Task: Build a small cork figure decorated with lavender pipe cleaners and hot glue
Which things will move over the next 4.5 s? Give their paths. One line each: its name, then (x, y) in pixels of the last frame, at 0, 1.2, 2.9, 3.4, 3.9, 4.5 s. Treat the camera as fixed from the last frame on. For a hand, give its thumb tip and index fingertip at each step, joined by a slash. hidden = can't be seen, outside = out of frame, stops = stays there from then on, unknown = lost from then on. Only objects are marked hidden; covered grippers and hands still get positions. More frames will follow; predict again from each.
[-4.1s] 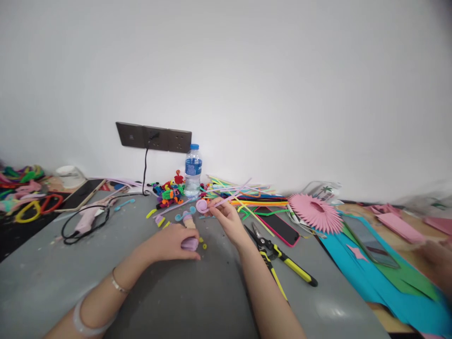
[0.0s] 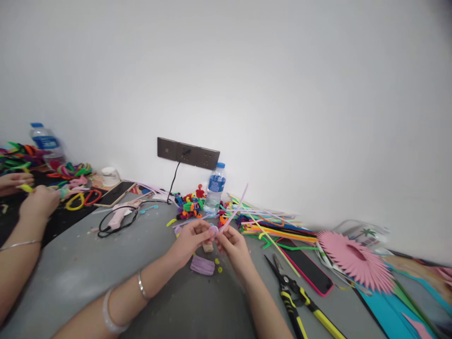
coiled lavender pipe cleaner: (214, 231) (217, 235) hidden hidden (199, 210) (197, 211)
pink hot glue gun: (119, 216) (119, 216) hidden hidden (211, 213) (229, 239)

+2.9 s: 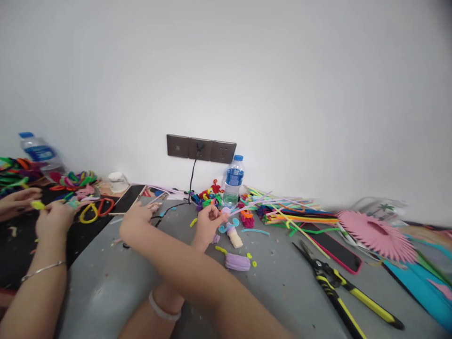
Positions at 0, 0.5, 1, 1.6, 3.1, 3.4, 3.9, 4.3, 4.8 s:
pink hot glue gun: hidden hidden (259, 214) (275, 237) (274, 235) (275, 234) (293, 229) (204, 232) (132, 234)

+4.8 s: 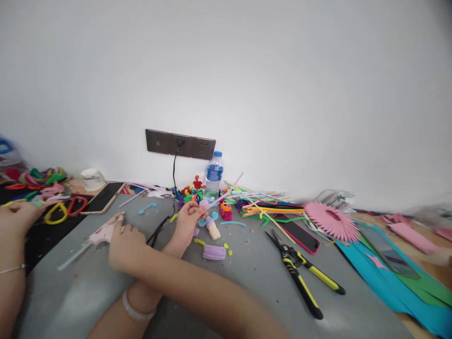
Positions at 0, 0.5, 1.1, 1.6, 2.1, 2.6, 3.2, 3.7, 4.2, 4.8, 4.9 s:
coiled lavender pipe cleaner: (204, 205) (208, 206) (219, 215) (224, 221) (228, 225) (231, 231) (234, 236) (236, 239) stops
pink hot glue gun: (107, 233) (122, 229) stops
left hand: (208, 207)/(198, 209) (210, 209)/(201, 207) (223, 216)/(211, 215) (230, 222)/(215, 219) (233, 228)/(217, 223) (235, 235)/(220, 228) (235, 242)/(220, 233) (240, 246)/(228, 234) (240, 247)/(225, 235) (240, 247)/(219, 235) (240, 247)/(219, 235)
right hand: (110, 252)/(121, 220) (203, 213)/(204, 226) (236, 205)/(231, 206) (239, 208)/(234, 208) (240, 208)/(233, 212) (240, 211)/(232, 214) (239, 215)/(230, 219) (237, 218)/(226, 221) (237, 219)/(225, 218) (234, 221)/(225, 219) (233, 221)/(225, 220)

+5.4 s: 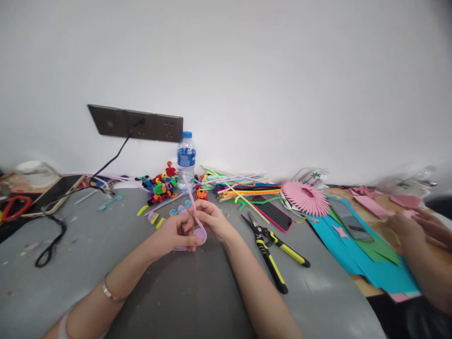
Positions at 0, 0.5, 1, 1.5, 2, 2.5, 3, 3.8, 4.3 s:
left hand: (204, 242)/(184, 232) (204, 242)/(195, 230) stops

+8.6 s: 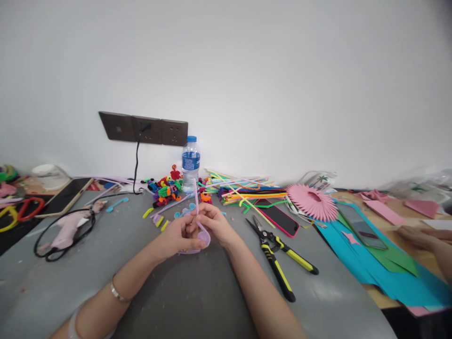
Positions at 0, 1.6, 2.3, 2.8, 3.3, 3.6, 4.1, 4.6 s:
coiled lavender pipe cleaner: (204, 237) (204, 238) (204, 238) (205, 236) (196, 216) (195, 213) (198, 221) (194, 215)
left hand: (208, 245)/(197, 231) (208, 244)/(197, 233) (207, 246)/(195, 233) (208, 244)/(189, 232) (198, 214)/(195, 216) (194, 209)/(188, 225) (199, 219)/(190, 233) (192, 211)/(187, 227)
right hand: (197, 217)/(193, 215) (199, 217)/(194, 215) (199, 217)/(194, 215) (201, 212)/(195, 212) (212, 199)/(210, 198) (211, 199)/(211, 197) (210, 203)/(207, 203) (212, 201)/(210, 200)

